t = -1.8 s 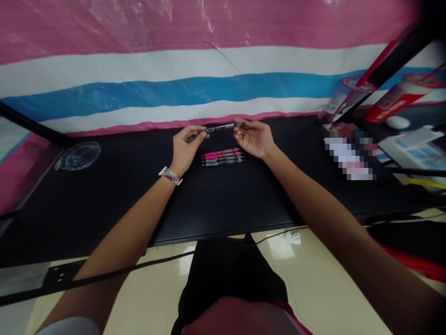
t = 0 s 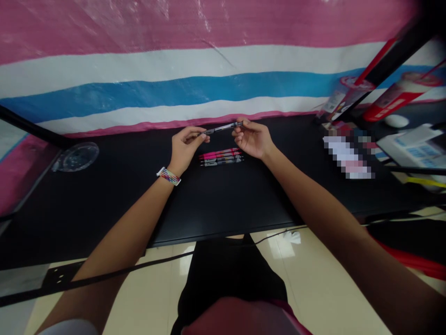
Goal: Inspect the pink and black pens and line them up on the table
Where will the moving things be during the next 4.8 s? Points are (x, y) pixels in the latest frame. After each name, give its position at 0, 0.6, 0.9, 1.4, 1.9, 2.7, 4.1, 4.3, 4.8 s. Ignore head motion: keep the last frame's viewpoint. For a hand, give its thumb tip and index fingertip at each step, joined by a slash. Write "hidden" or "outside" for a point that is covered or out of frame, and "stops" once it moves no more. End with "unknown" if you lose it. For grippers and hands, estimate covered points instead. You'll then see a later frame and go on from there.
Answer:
black pen with clear barrel: (220, 128) (218, 128) (220, 128) (220, 128) (220, 138) (220, 149) hidden (219, 149) (219, 149)
black pen with gray grip: (222, 163) (222, 163) (222, 163) (222, 163) (222, 163) (222, 163) (219, 149) (218, 141) (218, 135)
left hand: (209, 135)/(205, 132) (207, 134)/(204, 132) (208, 135)/(205, 132) (206, 136)/(204, 132) (209, 143)/(209, 140) (208, 150)/(212, 151) (217, 146)/(215, 147) (211, 140)/(211, 140) (206, 137)/(206, 134)
right hand: (240, 121)/(239, 121) (239, 118)/(231, 119) (241, 117)/(234, 118) (239, 117)/(234, 122) (233, 137)/(232, 135) (234, 147)/(231, 148) (217, 152)/(217, 149) (226, 137)/(226, 142) (230, 132)/(230, 132)

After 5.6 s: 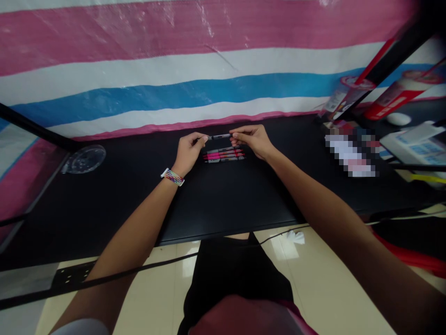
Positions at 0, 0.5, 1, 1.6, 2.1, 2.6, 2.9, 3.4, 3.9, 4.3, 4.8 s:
black pen with gray grip: (221, 137) (221, 137) (219, 137) (220, 134) (220, 133) (223, 128) (224, 127) (222, 131) (221, 133) stops
left hand: (208, 137)/(209, 140) (212, 142)/(214, 140) (212, 140)/(212, 137) (207, 135)/(205, 137) (204, 131)/(202, 136) (199, 131)/(198, 133) (198, 133)/(198, 130) (204, 134)/(205, 138) (208, 135)/(206, 125) (213, 140)/(200, 116) (209, 139)/(209, 136)
right hand: (231, 135)/(231, 132) (230, 134)/(232, 133) (230, 133)/(231, 132) (233, 132)/(234, 130) (234, 130)/(235, 129) (238, 127)/(240, 125) (246, 126)/(244, 123) (237, 131)/(238, 127) (236, 132)/(234, 129) stops

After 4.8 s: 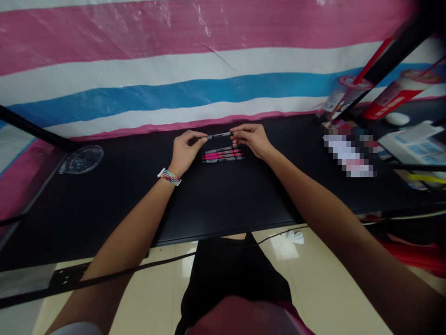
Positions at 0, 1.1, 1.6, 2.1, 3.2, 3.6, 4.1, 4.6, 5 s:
right hand: (233, 133)/(231, 131) (237, 125)/(233, 125) (234, 124)/(232, 125) (236, 122)/(232, 123) (230, 123)/(230, 127) (238, 124)/(234, 123) (233, 123)/(231, 125) (229, 128)/(230, 129) (228, 124)/(237, 134)

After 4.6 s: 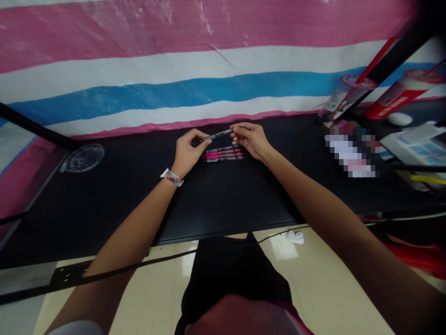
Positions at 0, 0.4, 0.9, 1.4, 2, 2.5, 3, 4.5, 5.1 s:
black pen with gray grip: (218, 135) (220, 135) (220, 142) (221, 146) stops
black pen with gray grip: (224, 159) (224, 159) (224, 159) (224, 159) (222, 160) (220, 165) (221, 144) (220, 133) (220, 130)
left hand: (211, 139)/(208, 140) (211, 141)/(208, 144) (209, 146)/(209, 146) (209, 146)/(211, 147) (206, 143)/(211, 146) (207, 141)/(210, 145) (218, 142)/(216, 144) (202, 130)/(203, 140) (200, 132)/(199, 135)
right hand: (230, 128)/(231, 129) (229, 124)/(237, 134) (230, 138)/(229, 140) (232, 143)/(230, 146) (222, 151)/(223, 152) (221, 167)/(217, 166) (221, 144)/(220, 146) (233, 129)/(233, 129) (236, 127)/(238, 125)

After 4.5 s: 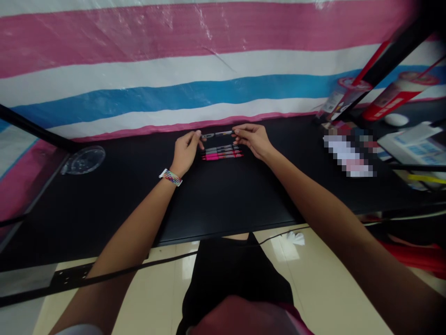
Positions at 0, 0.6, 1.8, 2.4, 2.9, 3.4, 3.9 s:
left hand: (202, 131)/(203, 142) (200, 133)/(199, 136) (212, 141)/(200, 123) (201, 130)/(204, 141) (205, 136)/(205, 137) stops
right hand: (233, 130)/(233, 130) (235, 128)/(237, 126) (233, 134)/(233, 130) (232, 134)/(231, 131) (235, 131)/(232, 128) (240, 127)/(231, 128) (240, 124)/(232, 126)

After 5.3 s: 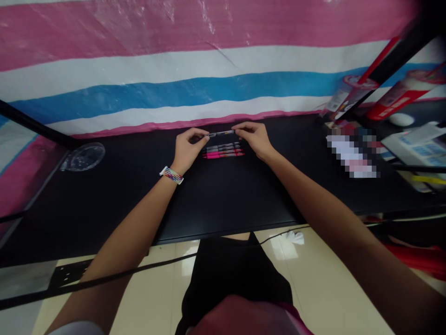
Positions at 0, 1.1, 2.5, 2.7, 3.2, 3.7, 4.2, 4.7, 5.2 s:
black pen with gray grip: (222, 133) (222, 142) stops
pink pen: (224, 155) (224, 155) (222, 135) (219, 133) (220, 132) (221, 129) (222, 127) (221, 132) (220, 131)
left hand: (209, 137)/(209, 134) (206, 143)/(209, 143) (212, 133)/(213, 141) (213, 133)/(210, 133) (206, 128)/(205, 138) (203, 127)/(203, 137) (199, 131)/(200, 129) (203, 130)/(203, 144) (208, 134)/(203, 123)
right hand: (235, 130)/(233, 129) (228, 144)/(224, 146) (230, 133)/(231, 129) (231, 131)/(232, 127) (232, 131)/(232, 127) (233, 130)/(234, 126) (243, 123)/(242, 120) (235, 131)/(234, 127) (233, 131)/(233, 127)

